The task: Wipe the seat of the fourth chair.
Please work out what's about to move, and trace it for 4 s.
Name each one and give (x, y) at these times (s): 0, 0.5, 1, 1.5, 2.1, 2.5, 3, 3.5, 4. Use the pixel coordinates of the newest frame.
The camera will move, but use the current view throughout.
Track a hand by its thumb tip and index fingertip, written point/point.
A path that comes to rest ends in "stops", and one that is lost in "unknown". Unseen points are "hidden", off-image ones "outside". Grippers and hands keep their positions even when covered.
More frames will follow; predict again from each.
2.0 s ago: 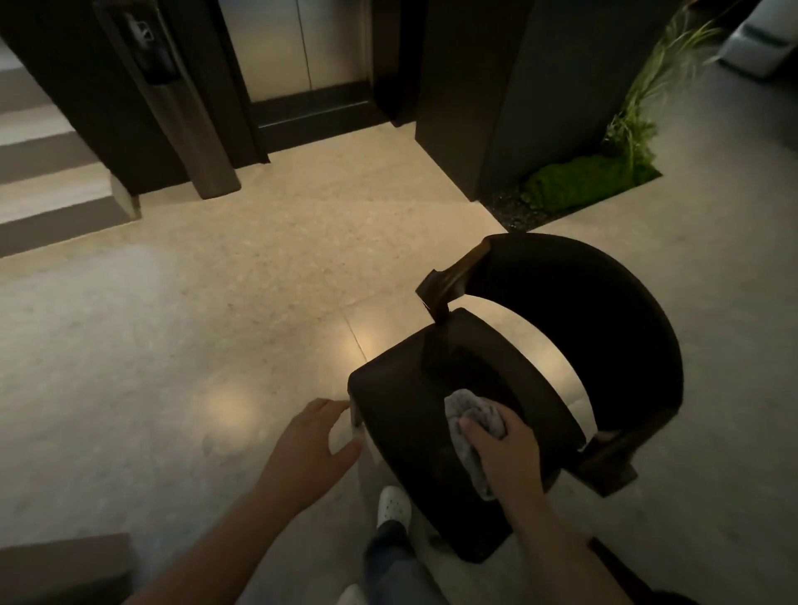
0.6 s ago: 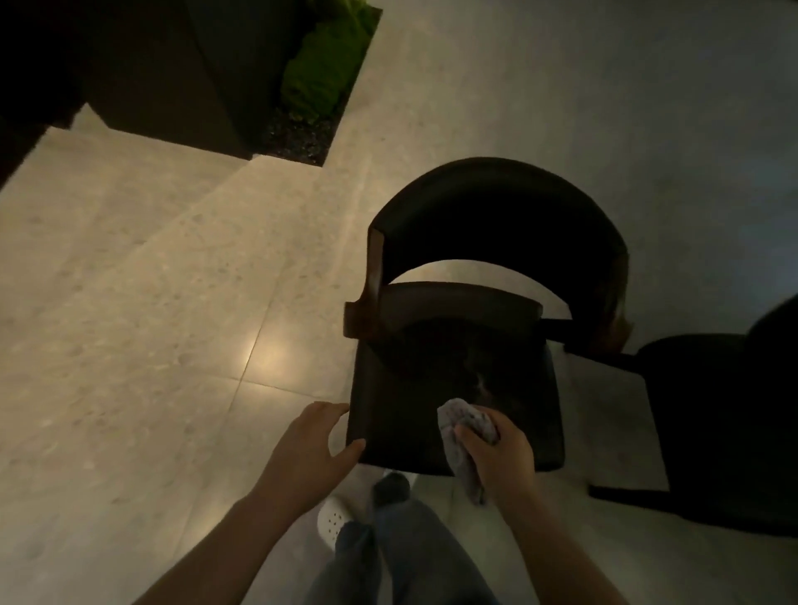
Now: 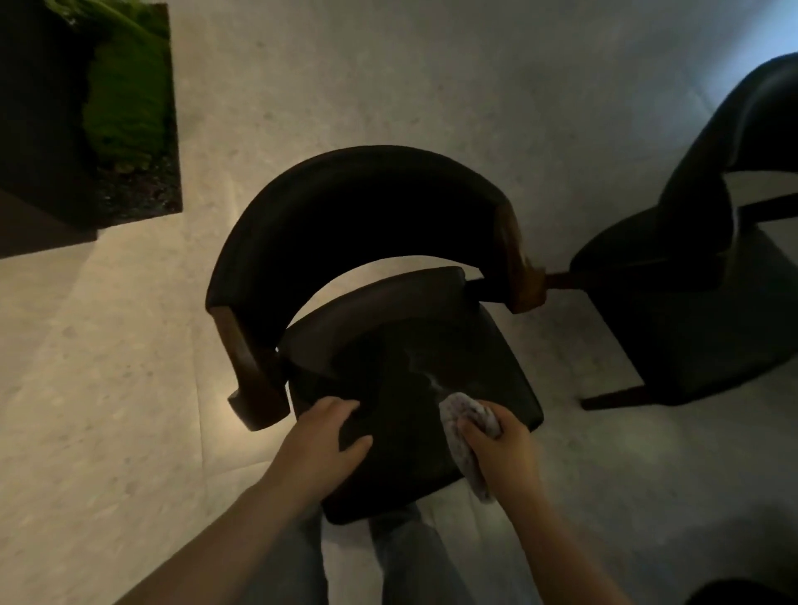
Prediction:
light grey wiping cloth: (465, 434) (430, 418) (408, 424) (409, 428) (429, 357) (442, 296) (442, 281) (437, 274) (438, 313)
left hand: (372, 432)/(361, 393) (367, 392)/(366, 360) (366, 383)/(367, 361) (369, 390)/(372, 367) (381, 357)/(373, 331) (387, 359)/(375, 318) stops
right hand: (463, 418)/(465, 404) (422, 415)/(444, 394) (405, 418)/(418, 403) (389, 442)/(414, 419) (432, 365)/(436, 345) (447, 299)/(449, 284) (450, 288)/(446, 276) (443, 272)/(441, 264) (446, 320)/(441, 306)

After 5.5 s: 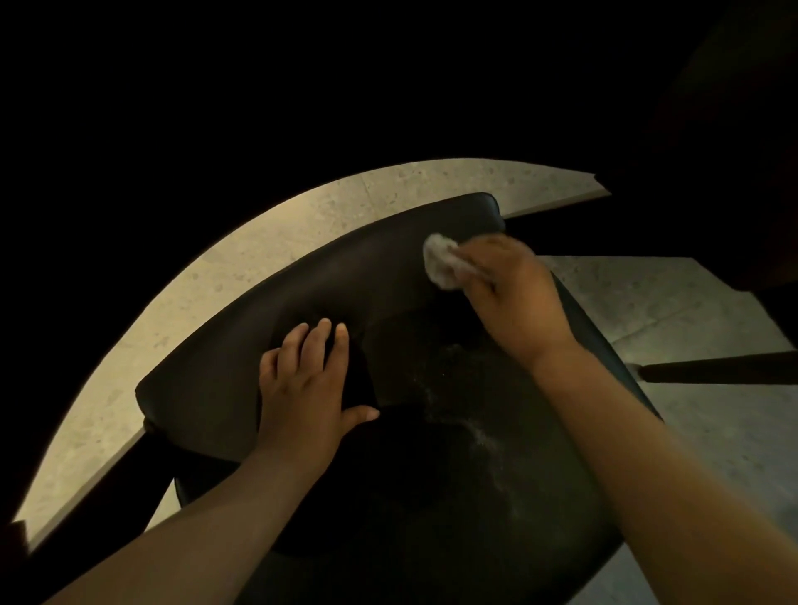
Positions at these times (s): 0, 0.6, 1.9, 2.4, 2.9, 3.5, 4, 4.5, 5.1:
light grey wiping cloth: (445, 261) (416, 280) (510, 306) (502, 317) (521, 284) (542, 278) (585, 309) (601, 328) (623, 364)
left hand: (380, 397)/(342, 315) (380, 395)/(342, 315) (381, 397)/(342, 308) (408, 427)/(387, 313) (406, 424)/(387, 312) (402, 423)/(384, 313) (402, 424)/(386, 314) (407, 428)/(390, 316) (440, 470)/(433, 330)
right hand: (460, 270)/(448, 254) (435, 287)/(417, 266) (523, 317)/(511, 286) (515, 338)/(502, 306) (532, 303)/(522, 281) (549, 292)/(536, 277) (594, 317)/(586, 302) (607, 338)/(602, 321) (635, 378)/(629, 355)

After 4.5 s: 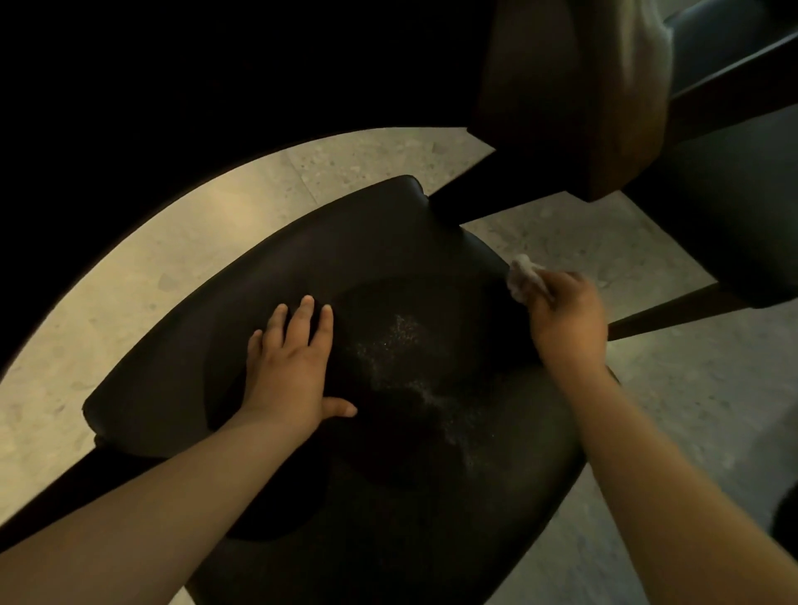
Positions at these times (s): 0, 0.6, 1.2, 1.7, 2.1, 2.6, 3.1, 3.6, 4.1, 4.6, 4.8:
light grey wiping cloth: (525, 279) (548, 307) (555, 310) (527, 374) (522, 394) (560, 386) (605, 357) (613, 375) (531, 409) (447, 343) (486, 424)
left hand: (359, 402)/(327, 297) (395, 436)/(369, 304) (393, 434)/(367, 308) (395, 434)/(369, 307) (393, 434)/(369, 307) (393, 435)/(371, 307) (395, 435)/(371, 307) (394, 437)/(372, 307) (396, 436)/(368, 303) (389, 435)/(327, 323) (391, 433)/(328, 323)
right hand: (531, 286)/(526, 273) (559, 317)/(552, 298) (567, 321)/(559, 303) (534, 387)/(526, 361) (524, 409)/(521, 381) (565, 402)/(563, 376) (605, 363)/(601, 357) (622, 382)/(613, 369) (536, 420)/(529, 395) (461, 355)/(444, 330) (501, 432)/(475, 414)

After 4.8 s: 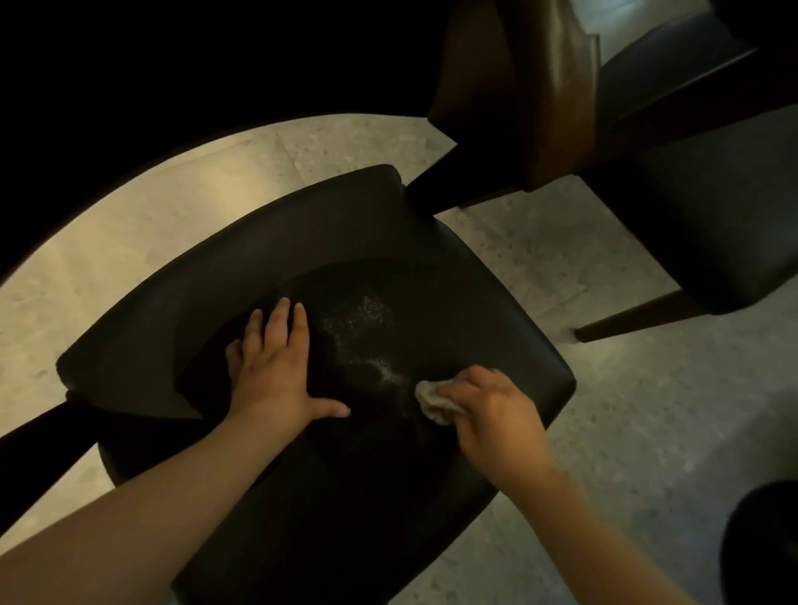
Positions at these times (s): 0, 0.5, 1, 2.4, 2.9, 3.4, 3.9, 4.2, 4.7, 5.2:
light grey wiping cloth: (438, 400) (371, 291) (328, 251) (248, 257) (319, 307) (251, 272) (316, 311) (318, 346) (239, 313) (293, 348)
left hand: (350, 405)/(297, 299) (349, 404)/(290, 299) (351, 399)/(287, 296) (308, 377)/(233, 311) (308, 379)/(236, 316) (274, 382)/(200, 331) (271, 382)/(201, 333) (269, 385)/(202, 333) (252, 409)/(192, 366) (251, 411)/(194, 365)
right hand: (451, 408)/(429, 391) (386, 298)/(362, 277) (339, 242)/(326, 233) (259, 253)/(248, 243) (329, 303)/(315, 293) (262, 279)/(257, 268) (331, 315)/(303, 293) (331, 351)/(306, 330) (254, 313)/(236, 296) (309, 352)/(282, 336)

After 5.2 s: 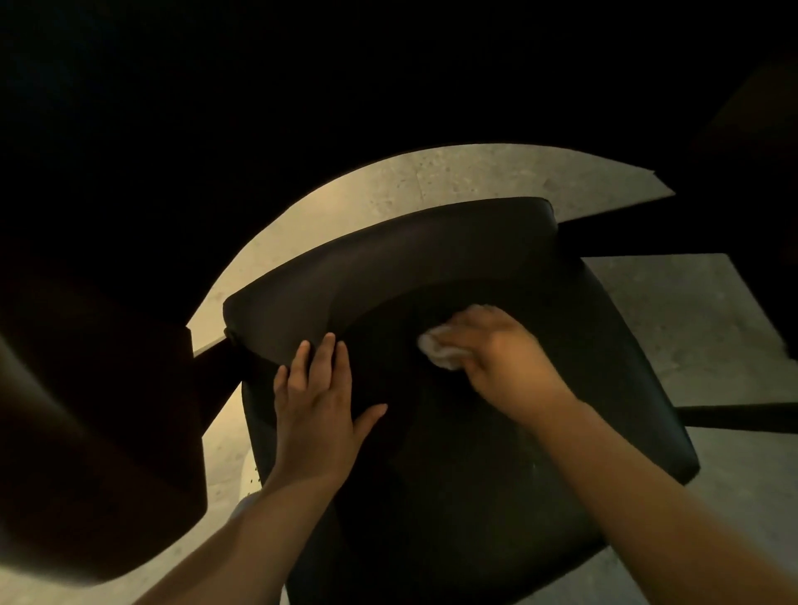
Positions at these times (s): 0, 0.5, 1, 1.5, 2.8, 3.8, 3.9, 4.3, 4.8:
light grey wiping cloth: (441, 348) (488, 392) (442, 364) (447, 327) (537, 457) (567, 455) (575, 518) (588, 452) (608, 575)
left hand: (384, 394)/(341, 337) (384, 396)/(341, 340) (383, 396)/(340, 341) (385, 393)/(339, 334) (439, 438)/(407, 352) (458, 471)/(464, 366) stops
right hand: (457, 355)/(433, 334) (495, 399)/(470, 383) (449, 370)/(437, 358) (456, 323)/(445, 317) (542, 449)/(522, 441) (578, 454)/(561, 442) (581, 521)/(564, 504) (599, 445)/(589, 429) (635, 555)/(627, 540)

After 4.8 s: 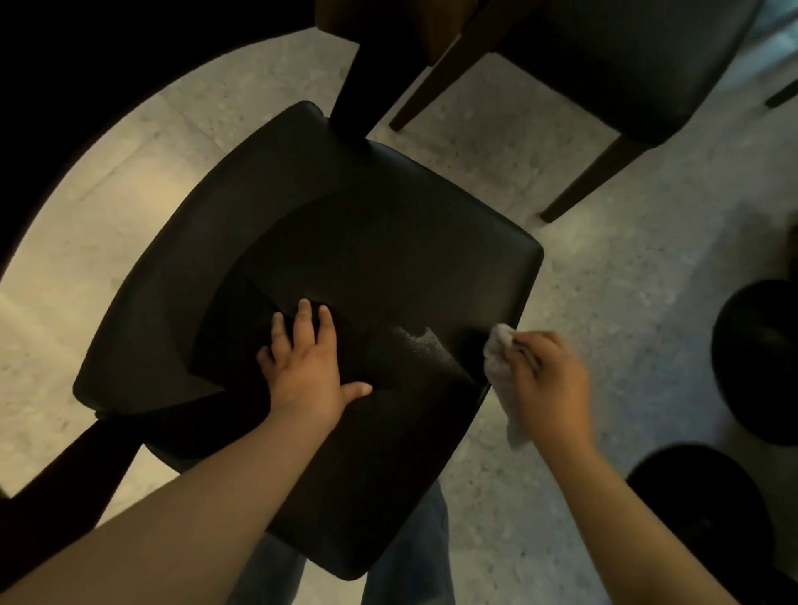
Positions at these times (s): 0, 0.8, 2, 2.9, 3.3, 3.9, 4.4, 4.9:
light grey wiping cloth: (503, 374) (491, 370) (364, 317) (352, 324) (497, 415) (506, 421) (472, 397) (422, 347)
left hand: (368, 381)/(322, 301) (369, 379)/(322, 300) (312, 375)/(264, 323) (297, 382)/(267, 337) (300, 380)/(267, 337) (340, 393)/(315, 340) (324, 393)/(314, 341) (328, 396)/(314, 343)
right hand: (512, 348)/(504, 341) (497, 345)/(503, 335) (357, 313)/(367, 289) (329, 346)/(330, 315) (507, 394)/(508, 385) (526, 400)/(529, 391) (485, 376)/(493, 365) (422, 367)/(430, 336)

